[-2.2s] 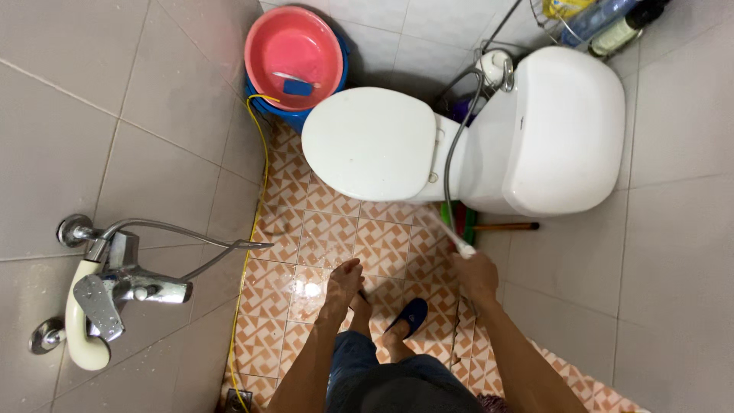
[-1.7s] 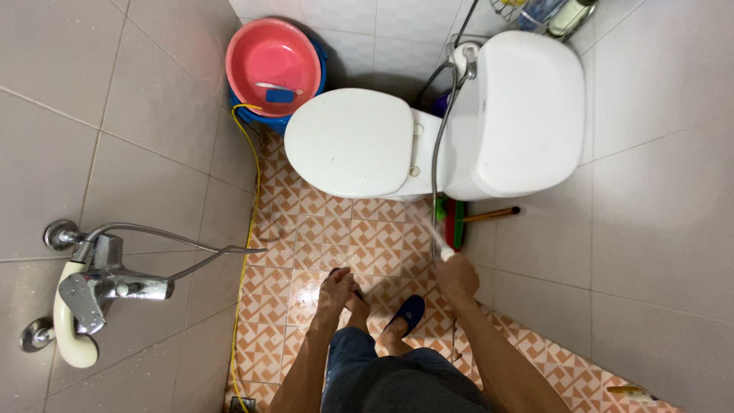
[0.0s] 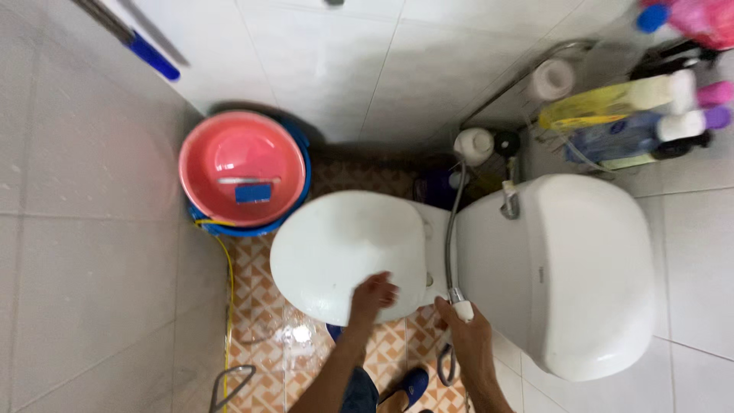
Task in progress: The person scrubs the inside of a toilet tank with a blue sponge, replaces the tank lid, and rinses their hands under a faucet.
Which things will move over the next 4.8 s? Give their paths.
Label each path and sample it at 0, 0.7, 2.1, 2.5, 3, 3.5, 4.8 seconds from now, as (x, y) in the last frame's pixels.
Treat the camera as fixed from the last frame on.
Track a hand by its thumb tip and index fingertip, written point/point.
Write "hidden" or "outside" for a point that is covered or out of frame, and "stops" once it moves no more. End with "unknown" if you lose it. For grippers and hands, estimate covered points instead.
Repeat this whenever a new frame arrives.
white bidet sprayer with metal hose: (462, 309) (432, 130) (416, 127) (258, 154) outside outside hidden
left hand: (383, 277)/(387, 266) (447, 153)/(427, 153) (413, 133)/(406, 153) (296, 180)/(283, 167) outside outside outside
right hand: (442, 303)/(443, 310) (479, 80)/(421, 107) (416, 92)/(409, 104) (422, 132)/(417, 130) (284, 380)/(278, 356) outside outside

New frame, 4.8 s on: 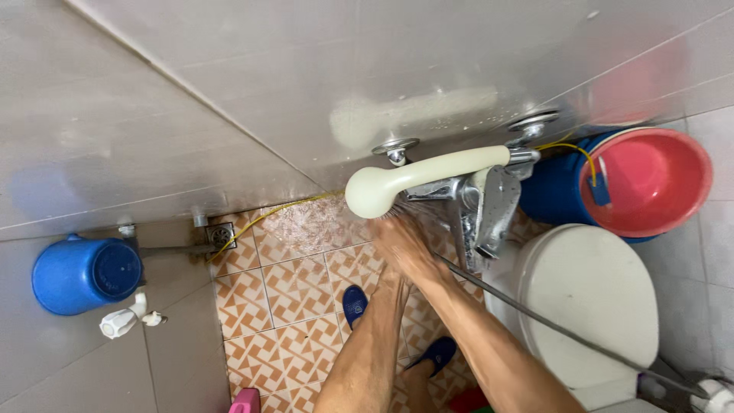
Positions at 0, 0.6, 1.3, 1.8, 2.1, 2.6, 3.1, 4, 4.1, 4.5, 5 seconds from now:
white bidet sprayer with metal hose: hidden (404, 231) (400, 224) (407, 223) (412, 223) (420, 222) (554, 346) outside outside outside outside
chrome faucet lever: (497, 209) (497, 209) (497, 209) (497, 209) (497, 209) (527, 232) (548, 261) stops
left hand: (416, 221)/(410, 227) (411, 231)/(401, 219) (391, 231)/(389, 217) (387, 224)/(381, 218) (378, 223)/(376, 220) (423, 214)/(407, 206) (520, 301)/(497, 293) (721, 403)/(664, 351) (729, 410)/(673, 361) outside/(704, 387) outside/(689, 369)
right hand: (389, 217)/(383, 210) (417, 256)/(417, 232) (408, 220)/(398, 223) (385, 235)/(379, 235) (377, 227)/(376, 236) (467, 291)/(490, 253) (536, 369)/(567, 321) outside outside outside outside

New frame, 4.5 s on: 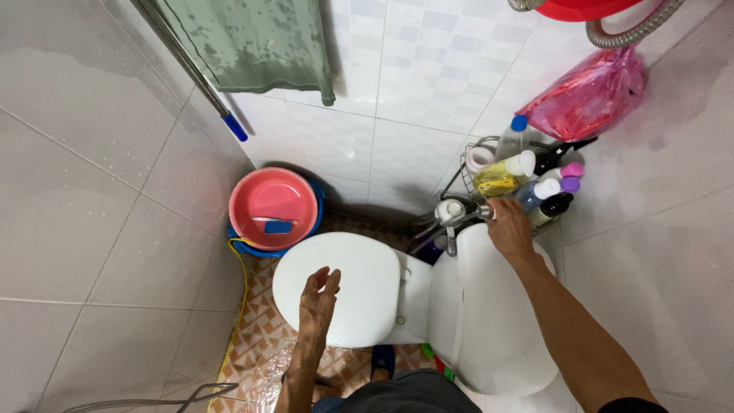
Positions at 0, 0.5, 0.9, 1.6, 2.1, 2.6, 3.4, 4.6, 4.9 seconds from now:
left hand: (337, 273)/(327, 271) (327, 275)/(316, 273) (256, 318)/(261, 307) outside outside outside outside outside outside
right hand: (488, 221)/(488, 205) (487, 221)/(495, 190) (376, 255)/(381, 226) outside outside outside outside outside outside

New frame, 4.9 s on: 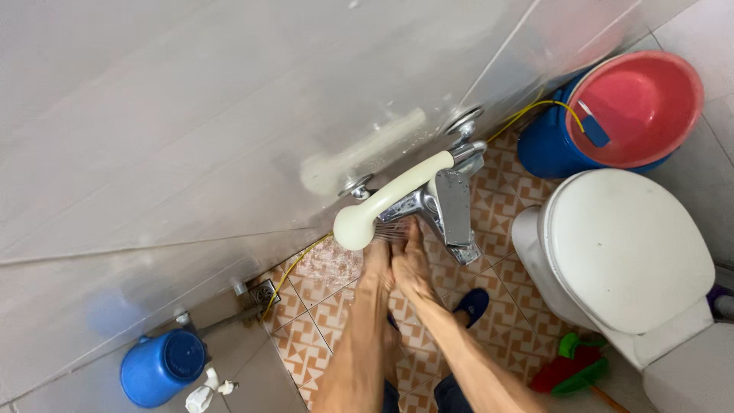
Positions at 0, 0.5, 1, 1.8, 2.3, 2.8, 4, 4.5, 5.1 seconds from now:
chrome faucet lever: (454, 208) (454, 208) (454, 208) (477, 234) (450, 237) stops
left hand: (388, 221)/(399, 221) (382, 221)/(384, 215) (398, 222)/(399, 218) (417, 245)/(413, 224) (401, 261)/(396, 228) (401, 347)/(406, 301) outside/(529, 377) outside/(517, 357) (423, 390)/(429, 355)
right hand: (398, 236)/(405, 223) (402, 223)/(395, 223) (398, 217)/(394, 226) (458, 300)/(451, 272) (449, 305)/(437, 273) (492, 365)/(482, 339) outside outside (501, 403)/(504, 376)

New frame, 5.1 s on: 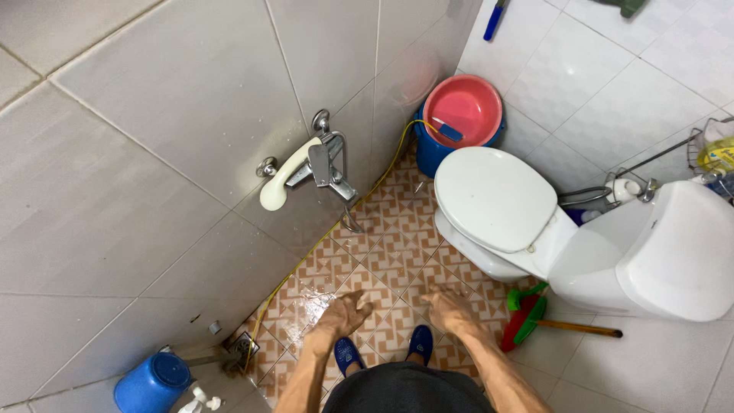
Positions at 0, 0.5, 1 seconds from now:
left hand: (367, 317)/(366, 293) (373, 268)/(373, 255) (392, 246)/(392, 218)
right hand: (411, 286)/(413, 275) (427, 248)/(403, 244) (430, 262)/(436, 227)

